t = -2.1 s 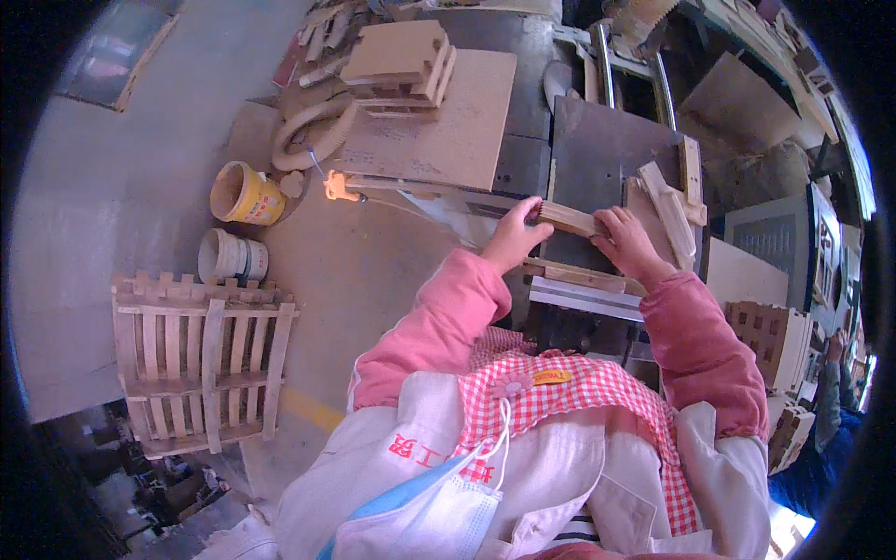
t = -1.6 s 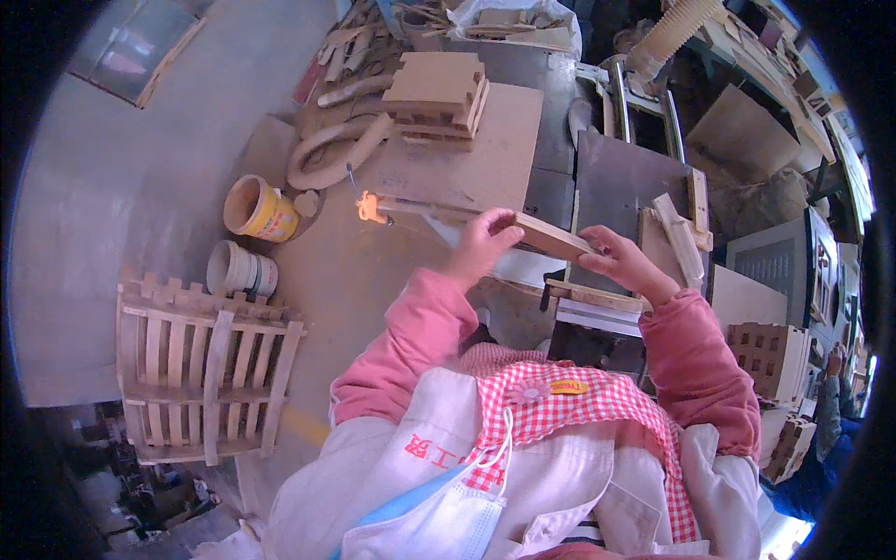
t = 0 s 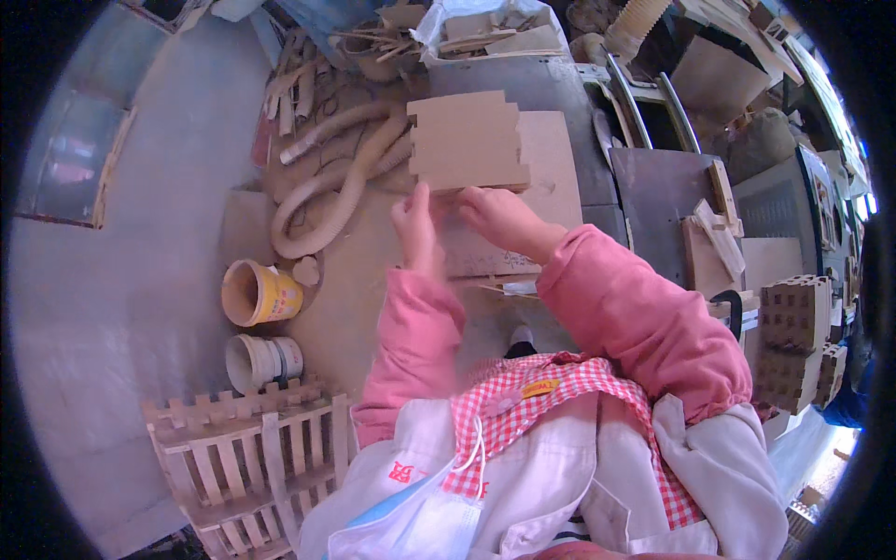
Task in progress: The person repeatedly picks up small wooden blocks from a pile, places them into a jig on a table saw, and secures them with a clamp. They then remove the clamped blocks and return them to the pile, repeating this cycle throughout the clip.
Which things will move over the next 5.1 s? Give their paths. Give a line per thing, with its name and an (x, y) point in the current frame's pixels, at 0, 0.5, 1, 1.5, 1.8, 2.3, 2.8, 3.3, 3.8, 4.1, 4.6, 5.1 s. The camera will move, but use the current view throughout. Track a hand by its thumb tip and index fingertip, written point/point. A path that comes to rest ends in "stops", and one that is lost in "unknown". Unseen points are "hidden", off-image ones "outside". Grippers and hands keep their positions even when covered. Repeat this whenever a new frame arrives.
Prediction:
left hand: (421, 186)/(417, 194) (472, 86)/(458, 91) (471, 90)/(458, 101) (365, 105)/(397, 106) (382, 106)/(413, 104) (377, 130)/(413, 127) (412, 123)/(409, 133) (380, 125)/(368, 111) (664, 321)/(663, 311) (667, 319)/(670, 303) stops
right hand: (463, 216)/(464, 210) (466, 215)/(464, 207) (457, 218)/(463, 212) (551, 99)/(531, 108) (518, 86)/(494, 105) (536, 118)/(516, 132) (510, 115)/(507, 118) (563, 245)/(556, 224) (683, 343)/(675, 324) (783, 353)/(784, 345) (796, 405)/(787, 405) (794, 419)/(791, 416)

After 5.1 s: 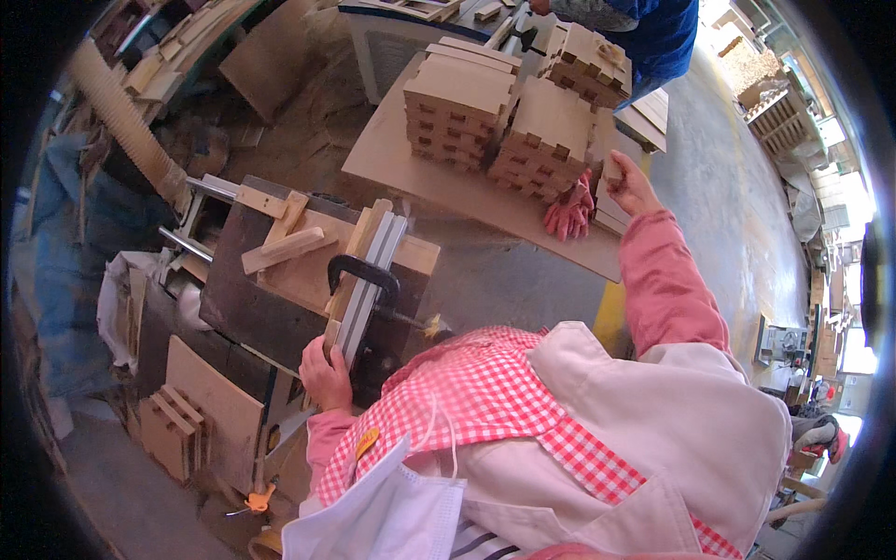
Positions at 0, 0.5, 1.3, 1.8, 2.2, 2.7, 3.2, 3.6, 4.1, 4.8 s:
bunch of notched wooden boards: (602, 143) (405, 267) (306, 378) (276, 376) (283, 369) (283, 369) (283, 362) (280, 355) stops
left hand: (335, 349)/(323, 339) (402, 320)/(398, 297) (303, 368)/(323, 363) (301, 397)/(305, 403) (315, 418)/(318, 416) (312, 417)/(314, 415) (310, 418)/(313, 415) (307, 416)/(309, 413) (276, 390)/(282, 381) (269, 379)/(275, 373)
right hand: (616, 152)/(610, 156) (429, 294)/(406, 277) (351, 334)/(337, 322) (306, 340)/(295, 336) (305, 333)/(293, 329) (295, 329)/(286, 328) (285, 317)/(277, 319) (278, 309)/(270, 312) (266, 309)/(261, 313) (273, 296)/(259, 298)

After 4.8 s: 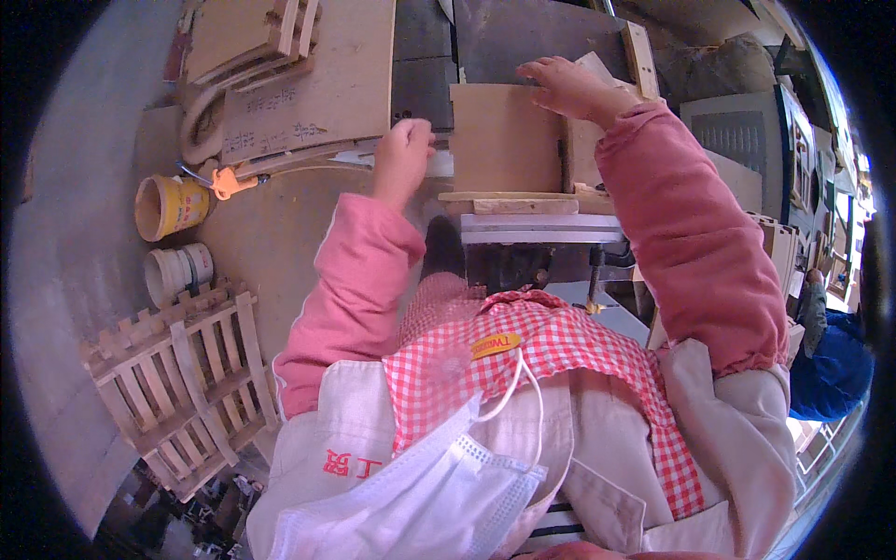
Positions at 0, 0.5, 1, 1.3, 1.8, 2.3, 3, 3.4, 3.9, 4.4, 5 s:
wooden push block with handle: (599, 73) (599, 73) (599, 73) (599, 73) (620, 98) (510, 104) (503, 124) stops
left hand: (425, 123)/(429, 124) (427, 119)/(428, 115) (438, 90)/(436, 89) (447, 82)/(444, 81) (440, 84)/(442, 85) (447, 89)/(446, 91) (430, 118)/(438, 119) (455, 134)/(447, 130) (445, 154)/(444, 153) (441, 154)/(436, 148) (441, 146)/(439, 140)
right hand: (536, 95)/(520, 74) (530, 91)/(516, 75) (628, 86)/(638, 63) (620, 107)/(637, 79) (629, 105)/(631, 65) (505, 96)/(513, 80) (490, 92)/(497, 93) stops

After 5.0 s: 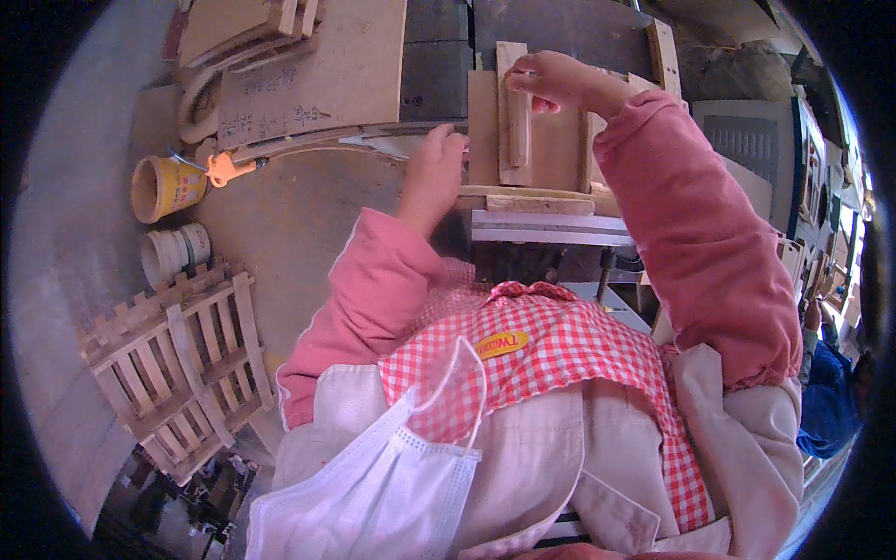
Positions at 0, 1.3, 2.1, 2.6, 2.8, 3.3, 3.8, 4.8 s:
bunch of notched wooden boards: (532, 133) (532, 133) (520, 107) (521, 64) (518, 50) (516, 24) outside outside
wooden push block with handle: (515, 115) (516, 114) (513, 96) (510, 58) (509, 47) (509, 24) (508, 2) outside
dark sliding saw table with clamped jig: (566, 84) (566, 84) (572, 62) (570, 26) (568, 13) outside outside outside
left hand: (452, 135)/(450, 128) (461, 126)/(460, 123) (541, 230)/(562, 186) (543, 187)/(562, 143) (544, 171)/(560, 128) (550, 140)/(554, 98) (550, 108)/(555, 62) (549, 69)/(558, 28)
right hand: (506, 80)/(512, 85) (510, 77)/(509, 77) (507, 86)/(525, 66) (501, 49)/(521, 32) (501, 36)/(519, 20) (500, 12)/outside outside outside

